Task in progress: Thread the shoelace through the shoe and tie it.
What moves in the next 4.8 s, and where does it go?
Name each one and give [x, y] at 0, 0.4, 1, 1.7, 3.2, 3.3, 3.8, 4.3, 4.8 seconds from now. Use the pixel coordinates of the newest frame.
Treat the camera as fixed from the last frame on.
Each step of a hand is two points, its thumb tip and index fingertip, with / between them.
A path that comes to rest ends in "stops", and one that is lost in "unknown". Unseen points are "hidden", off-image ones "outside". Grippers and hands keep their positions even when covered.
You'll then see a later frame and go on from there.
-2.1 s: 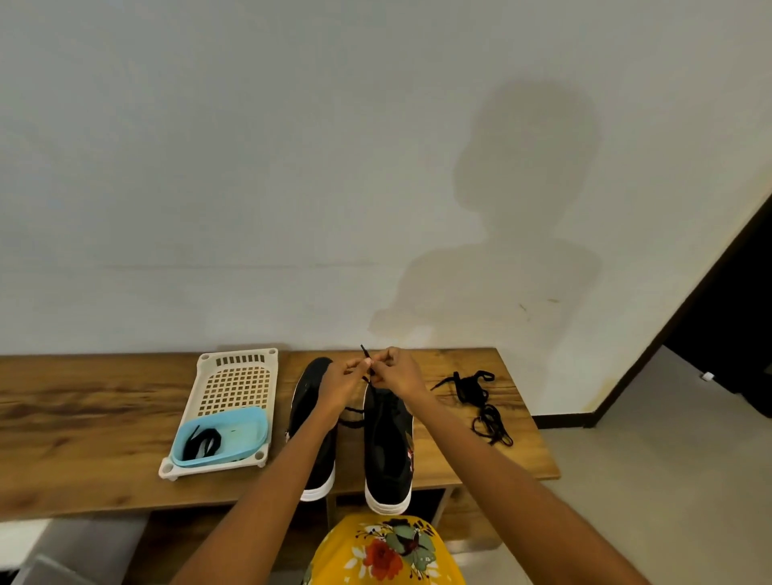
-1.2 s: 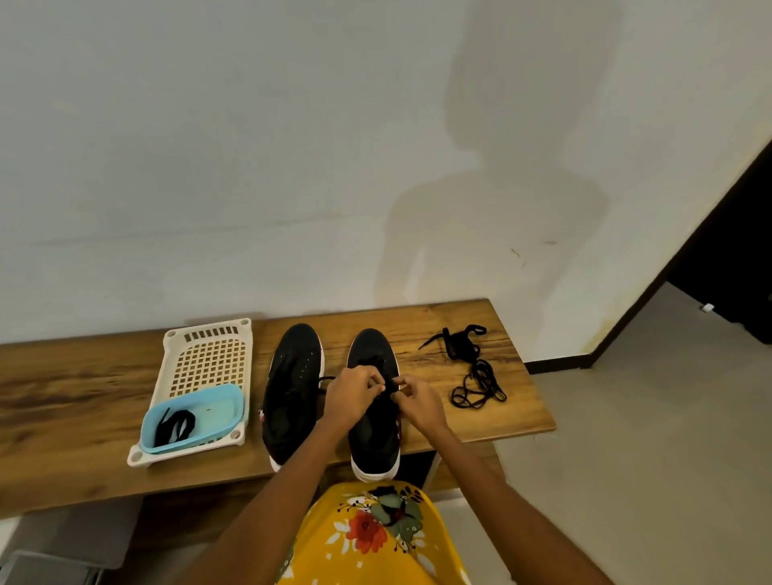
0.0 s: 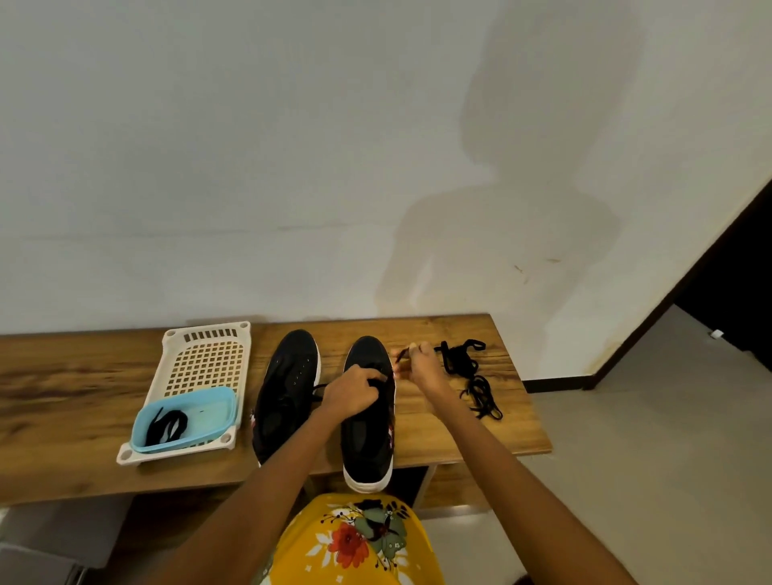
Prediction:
black shoelace: [386, 374] [393, 337] [395, 379] [362, 392] [366, 403] [366, 399] [344, 376] [377, 341] [366, 367]
left hand: [370, 387]/[387, 378] [393, 324]/[391, 331] [344, 379]/[355, 373] [337, 381]/[353, 386] [345, 407]/[343, 415] [343, 399]/[340, 409] [353, 266]/[373, 279] [416, 228]/[431, 246] [382, 282]/[406, 293]
right hand: [413, 346]/[404, 354] [417, 333]/[416, 335] [418, 324]/[409, 333] [381, 394]/[383, 396] [395, 426]/[394, 417] [403, 424]/[402, 418] [403, 273]/[403, 254] [447, 201]/[431, 191] [405, 330]/[402, 296]

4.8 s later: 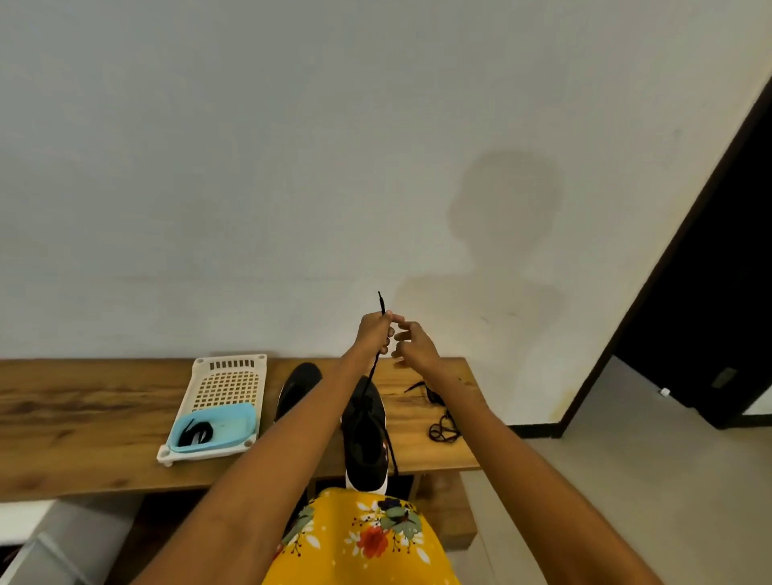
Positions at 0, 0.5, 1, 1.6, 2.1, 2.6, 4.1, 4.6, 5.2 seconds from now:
black shoelace: [373, 374] [362, 413] [375, 403] [378, 359] [374, 343] [379, 353] [371, 409] [366, 395] [369, 415]
left hand: [386, 314]/[401, 323] [363, 375]/[373, 381] [366, 370]/[377, 375] [391, 303]/[404, 310] [373, 273]/[392, 274] [398, 276]/[412, 285] [343, 383]/[346, 396] [346, 376]/[352, 388] [337, 399]/[339, 401]
right hand: [400, 348]/[398, 326] [380, 418]/[378, 431] [377, 389]/[377, 396] [405, 295]/[395, 289] [383, 323]/[372, 336] [373, 316]/[367, 331] [428, 375]/[424, 377] [390, 376]/[389, 393] [414, 407]/[406, 412]

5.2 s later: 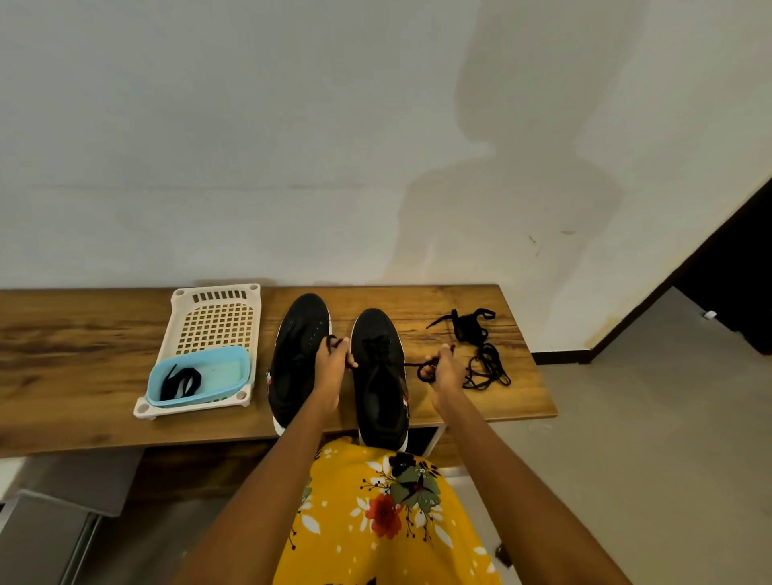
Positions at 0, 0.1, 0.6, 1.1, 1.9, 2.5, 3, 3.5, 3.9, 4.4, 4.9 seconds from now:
black shoelace: [386, 361] [386, 366] [377, 351] [380, 361] [384, 330] [378, 350] [381, 337] [363, 361] [372, 368] [361, 342] [373, 357]
left hand: [345, 342]/[348, 346] [355, 356]/[350, 345] [376, 367]/[372, 347] [368, 371]/[371, 376] [384, 344]/[386, 337] [371, 340]/[379, 344] [389, 318]/[384, 339] [354, 354]/[371, 345] [379, 362]/[383, 369] [335, 304]/[330, 312] [371, 370]/[365, 367]
right hand: [442, 350]/[432, 357] [425, 354]/[416, 366] [381, 382]/[386, 350] [406, 380]/[406, 393] [384, 301]/[374, 301] [391, 350]/[379, 356] [374, 355]/[374, 370] [387, 346]/[376, 358] [390, 363]/[382, 358] stops

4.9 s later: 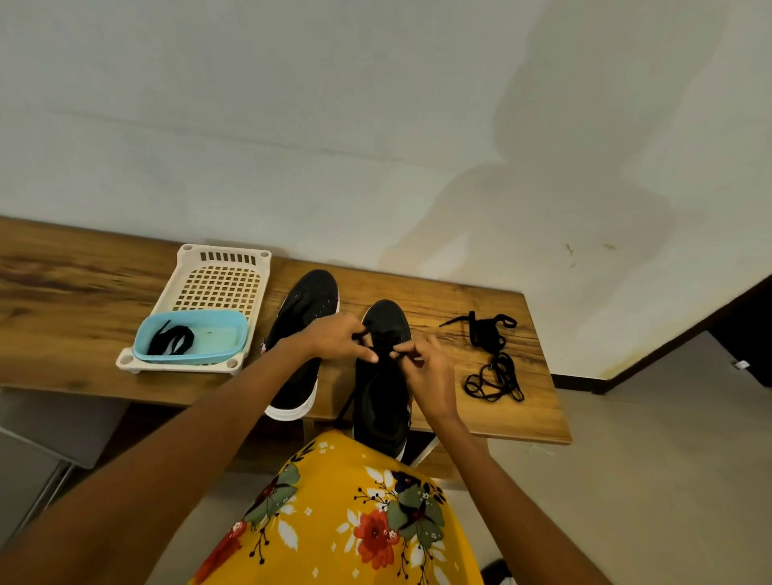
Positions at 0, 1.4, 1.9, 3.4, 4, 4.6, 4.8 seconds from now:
black shoelace: [379, 345] [397, 364] [422, 346] [428, 340] [388, 357] stops
left hand: [375, 359]/[369, 355] [395, 363]/[387, 360] [388, 352]/[386, 365] [392, 351]/[392, 360] [389, 345]/[393, 355] [390, 358]/[392, 358] [390, 356]/[393, 357]
right hand: [400, 356]/[394, 349] [399, 360]/[399, 367] [450, 329]/[440, 346] [470, 317]/[451, 333] [390, 360]/[387, 356] [394, 358]/[397, 359] [398, 351]/[399, 350]

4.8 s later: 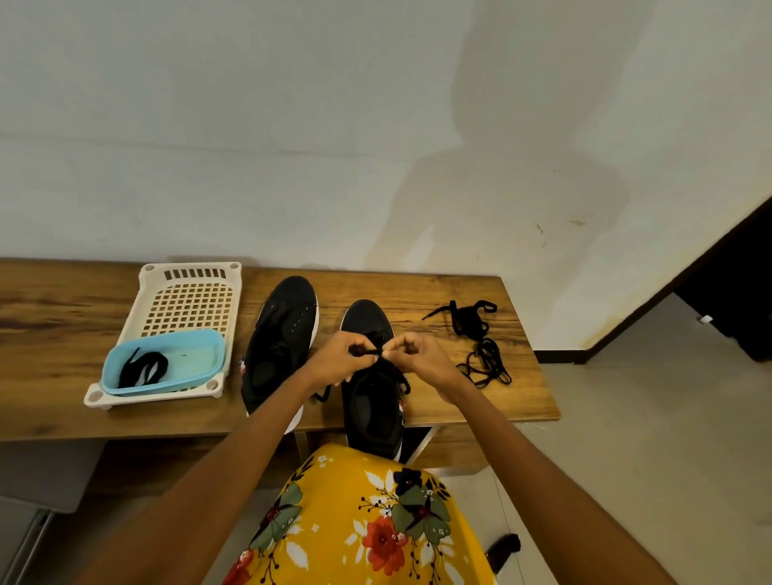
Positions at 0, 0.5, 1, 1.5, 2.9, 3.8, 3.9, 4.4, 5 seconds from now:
black shoelace: [376, 353] [394, 357] [424, 330] [382, 362] [375, 351] [387, 364] [390, 359] [384, 358] [376, 363]
right hand: [384, 351]/[384, 350] [396, 347]/[399, 361] [456, 288]/[450, 308] [394, 367]/[389, 375] [382, 344]/[376, 347] [403, 357]/[405, 359] [398, 352]/[403, 351] [393, 361]/[395, 371] [374, 367]/[370, 351]

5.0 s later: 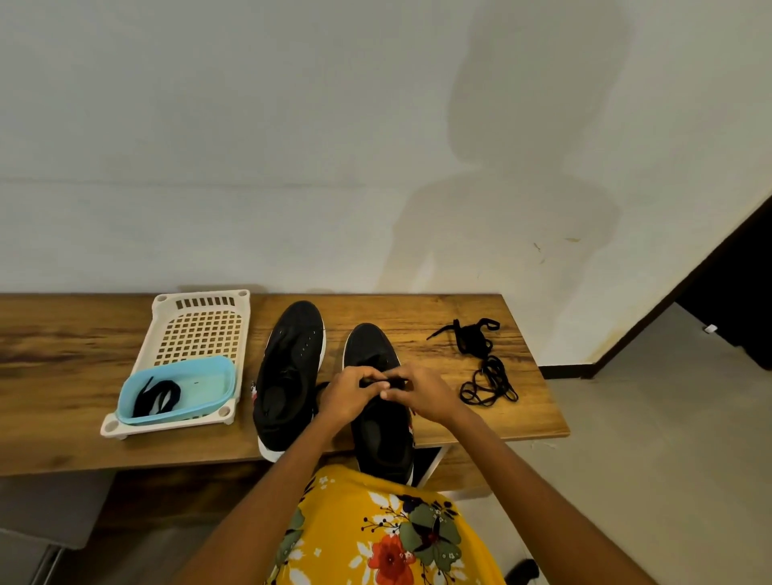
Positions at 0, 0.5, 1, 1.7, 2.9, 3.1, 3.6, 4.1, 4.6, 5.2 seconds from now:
black shoelace: [384, 382] [354, 329] [382, 372] [387, 372] [378, 381] [376, 379] [366, 370] [368, 370] [370, 374] [375, 378]
left hand: [387, 383]/[388, 381] [323, 277]/[344, 303] [381, 373]/[388, 377] [387, 378]/[390, 366] [384, 372]/[386, 373] [381, 365]/[389, 366] [351, 352]/[355, 351] [364, 381]/[358, 357] [369, 388]/[357, 394] [376, 379]/[377, 392]

